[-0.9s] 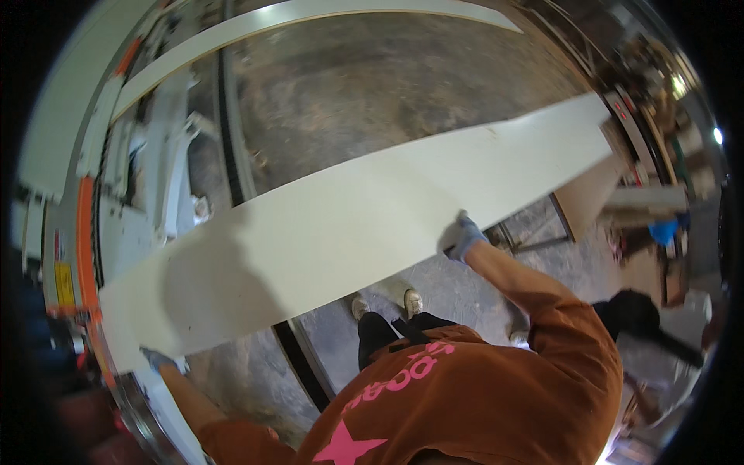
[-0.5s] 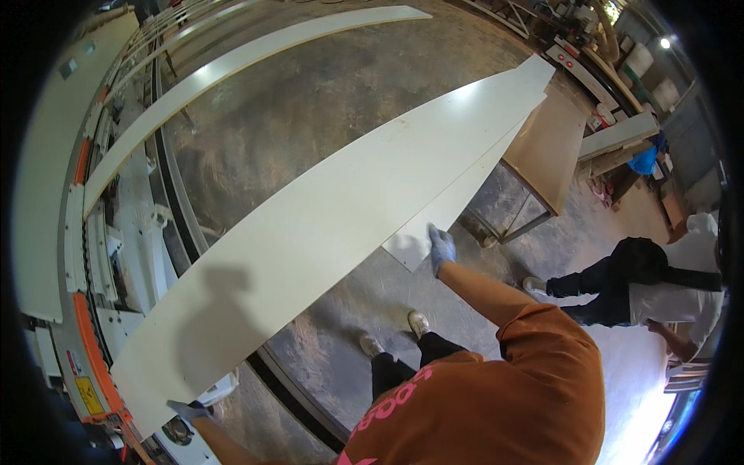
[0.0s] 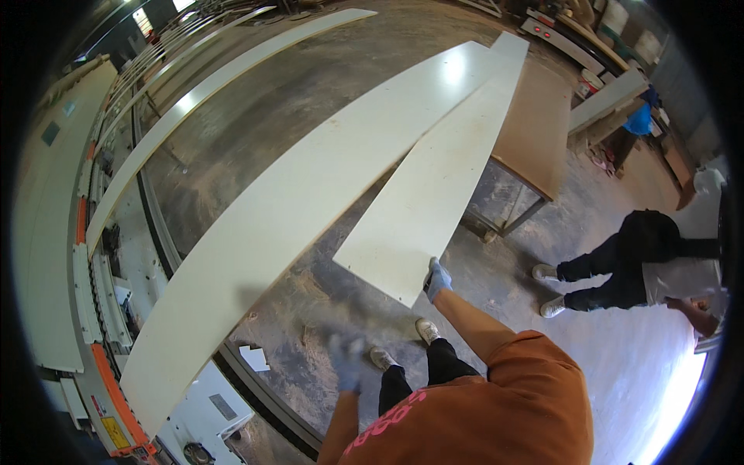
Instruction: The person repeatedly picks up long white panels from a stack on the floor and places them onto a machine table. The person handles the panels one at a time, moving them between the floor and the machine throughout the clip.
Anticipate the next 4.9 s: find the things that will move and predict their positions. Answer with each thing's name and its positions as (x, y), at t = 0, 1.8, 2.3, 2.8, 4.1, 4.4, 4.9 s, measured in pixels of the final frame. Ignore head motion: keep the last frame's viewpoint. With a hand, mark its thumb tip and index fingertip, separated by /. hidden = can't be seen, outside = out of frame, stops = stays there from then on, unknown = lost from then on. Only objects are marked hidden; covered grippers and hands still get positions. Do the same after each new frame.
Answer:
long white panel: (444, 174) (276, 377) (270, 383) (325, 288) (318, 88) stops
left hand: (355, 346)/(340, 338) outside outside (191, 424)/(184, 436) (560, 254)/(555, 243) (564, 203)/(558, 196) (616, 161)/(615, 159)
right hand: (434, 259)/(430, 266) (443, 280)/(448, 270) (429, 244)/(417, 262) (380, 261)/(373, 264) (585, 270)/(582, 271) (597, 269)/(594, 275) (603, 237)/(600, 242)

